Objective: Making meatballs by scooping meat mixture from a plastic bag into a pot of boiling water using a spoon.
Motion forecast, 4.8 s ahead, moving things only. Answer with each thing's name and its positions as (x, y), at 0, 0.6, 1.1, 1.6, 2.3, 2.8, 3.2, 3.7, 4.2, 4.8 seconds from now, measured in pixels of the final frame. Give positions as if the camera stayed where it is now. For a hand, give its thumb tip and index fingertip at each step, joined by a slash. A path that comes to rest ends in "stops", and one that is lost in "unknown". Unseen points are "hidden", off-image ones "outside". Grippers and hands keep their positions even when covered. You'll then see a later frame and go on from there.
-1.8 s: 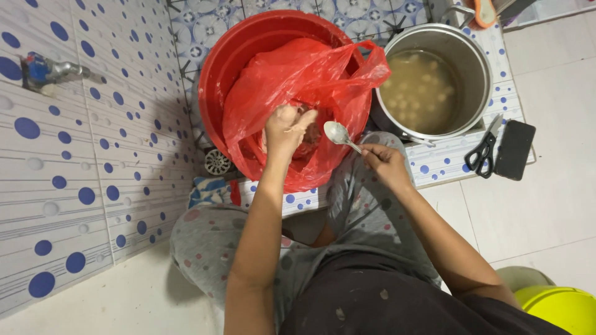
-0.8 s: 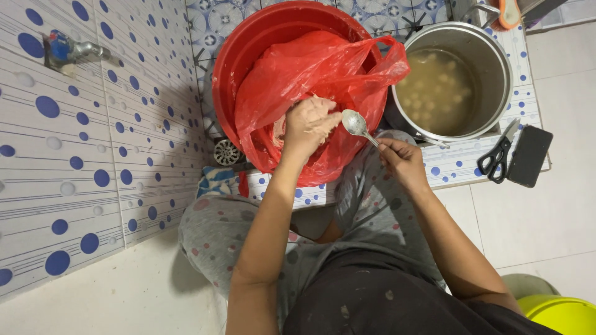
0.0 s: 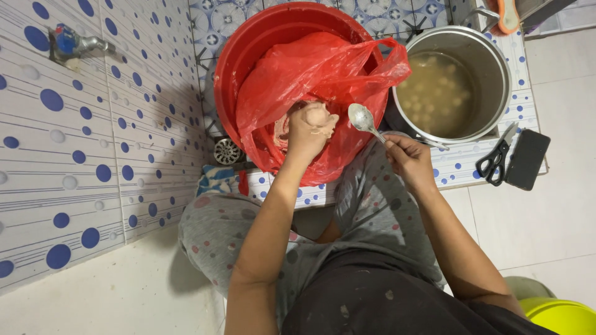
metal spoon: (372, 128) (369, 112) (352, 131) (434, 106) (361, 142) (355, 134) (370, 135) (361, 139) stops
handful of pink meat paste: (320, 122) (328, 121) (322, 123) (316, 124) (331, 104) (303, 113) (303, 117) (302, 123) (296, 119) (304, 123)
raw meatball: (317, 115) (324, 116) (329, 124) (420, 97) hidden hidden hidden hidden hidden hidden
left hand: (336, 117)/(329, 118) (348, 125)/(335, 112) (332, 130)/(331, 128) (324, 118)/(319, 120) (351, 111)/(340, 98) (301, 106)/(307, 114) unknown
right hand: (388, 142)/(382, 136) (391, 136)/(383, 126) (367, 142)/(362, 137) (440, 112)/(439, 109) (379, 149)/(372, 143) (375, 140)/(362, 132) (392, 148)/(381, 141) (381, 151)/(372, 145) (382, 151)/(371, 146) (381, 149)/(375, 142)

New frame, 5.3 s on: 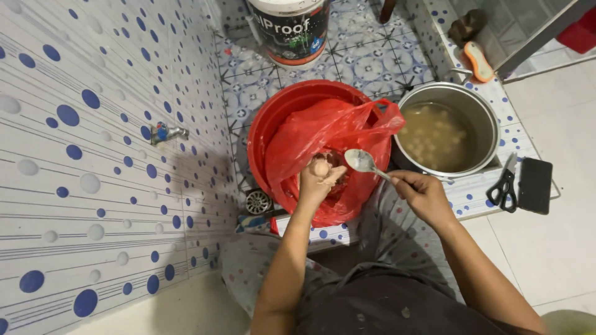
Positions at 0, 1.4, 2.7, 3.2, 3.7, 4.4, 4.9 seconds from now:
metal spoon: (373, 168) (434, 151) (339, 191) (343, 189) (348, 187) (331, 195) (337, 189)
handful of pink meat paste: (326, 174) hidden (313, 185) (310, 180) (309, 177) (307, 172) (315, 173)
raw meatball: (320, 167) (418, 142) hidden hidden hidden hidden hidden
left hand: (346, 170)/(337, 170) (337, 175)/(327, 170) (304, 156)/(307, 179) (301, 161)/(304, 159) unknown
right hand: (393, 180)/(386, 174) (444, 162)/(441, 159) (352, 203)/(346, 196) (328, 224)/(327, 199) (365, 200)/(357, 188) (342, 209)/(332, 196) (346, 199)/(344, 196)

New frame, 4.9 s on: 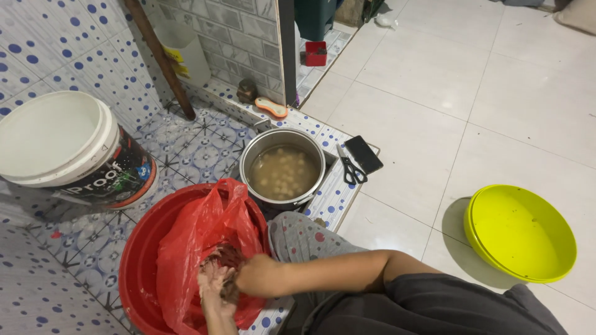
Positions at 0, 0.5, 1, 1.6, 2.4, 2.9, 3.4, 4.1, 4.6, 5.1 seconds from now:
metal spoon: (230, 283) (227, 275) (232, 255) (247, 236) (244, 239) (227, 252) (222, 275) (298, 175) (291, 169) (273, 202)
handful of pink meat paste: (212, 279) (198, 294) (211, 287) (225, 278) (219, 283) (214, 280) hidden hidden hidden hidden
raw meatball: hidden hidden hidden hidden (211, 282) (211, 282) (212, 282) (288, 177) hidden hidden
left hand: (201, 271)/(213, 265) (190, 279)/(199, 269) (227, 267)/(216, 265) (226, 263)/(221, 264) (229, 268)/(220, 273) (225, 267)/(216, 263) (231, 275)/(229, 276) (241, 283)/(239, 285) (245, 276)/(236, 289) (242, 271)/(241, 273)
right hand: (242, 284)/(241, 283) (247, 270)/(235, 269) (257, 255)/(249, 254) (267, 238)/(260, 233) (264, 242)/(257, 237) (247, 253)/(233, 252) (243, 270)/(236, 272) (306, 175)/(302, 174) (303, 170)/(295, 168) (289, 210)/(283, 207)

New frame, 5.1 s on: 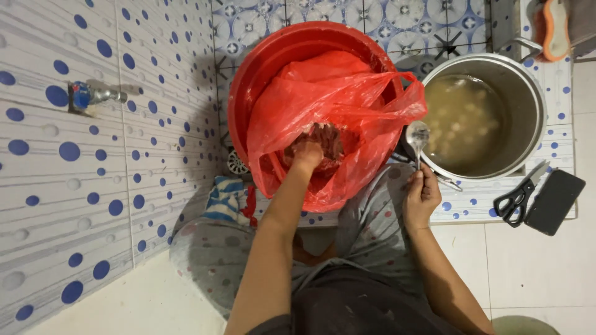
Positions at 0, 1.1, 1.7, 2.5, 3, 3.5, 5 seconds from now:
handful of pink meat paste: hidden hidden (304, 155) (308, 154) (317, 155) (320, 162) (322, 141)
left hand: (319, 152)/(317, 151) (326, 170)/(327, 159) (301, 139)/(305, 142) (313, 136)/(313, 132) (329, 140)/(315, 139) (334, 151)/(322, 149) (351, 136)/(336, 136)

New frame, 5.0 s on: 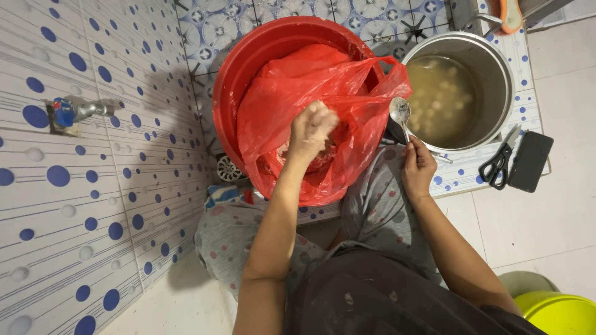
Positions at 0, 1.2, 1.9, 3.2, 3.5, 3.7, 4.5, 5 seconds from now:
metal spoon: (403, 124) (422, 112) (352, 114) (464, 100) (464, 115) (481, 120) (404, 136) (408, 134)
handful of pink meat paste: (319, 125) (323, 122) (331, 127) hidden hidden hidden (314, 151) (320, 147)
left hand: (348, 116)/(333, 118) (348, 112)/(336, 114) (344, 124)/(338, 124) (313, 150)/(300, 127) (317, 126)/(309, 132) (323, 142)/(322, 131) (319, 129)/(312, 133) (327, 137)/(326, 122)
right hand: (412, 144)/(409, 136) (432, 138)/(429, 127) (381, 137)/(370, 131) (472, 116)/(466, 106) (475, 132)/(472, 124) (489, 136)/(486, 128) (411, 156)/(410, 148) (413, 155)/(412, 147)

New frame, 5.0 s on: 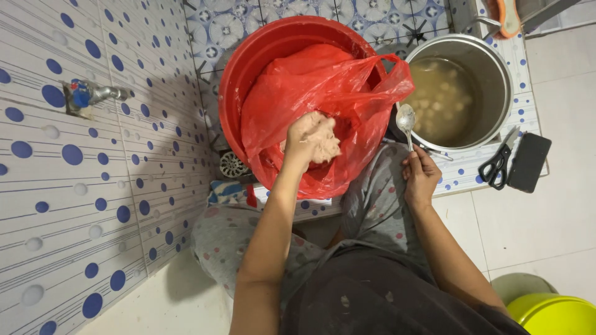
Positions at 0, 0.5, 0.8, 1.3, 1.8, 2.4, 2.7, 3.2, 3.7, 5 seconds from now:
metal spoon: (408, 131) (407, 131) (408, 131) (408, 131) (427, 121) (352, 112) (348, 131) (443, 112) (460, 89) (406, 131)
handful of pink meat paste: (322, 140) (321, 139) (323, 135) (322, 131) (323, 124) (328, 134) hidden hidden hidden (323, 154)
raw meatball: hidden hidden hidden hidden hidden (321, 122) (327, 126) (429, 99) hidden hidden
left hand: (329, 131)/(328, 116) (337, 125)/(326, 126) (339, 128)/(332, 120) (336, 114)/(334, 113) (341, 115)/(331, 113) (337, 126)/(333, 129) (335, 134)/(332, 124) (324, 137)/(316, 133) (304, 153)/(298, 151) (325, 136)/(330, 136)
right hand: (413, 152)/(412, 144) (413, 151)/(412, 143) (413, 151)/(412, 143) (413, 152)/(412, 143) (429, 145)/(429, 136) (378, 133)/(366, 128) (366, 141)/(359, 135) (456, 126)/(454, 121) (462, 107)/(461, 97) (411, 152)/(410, 143)

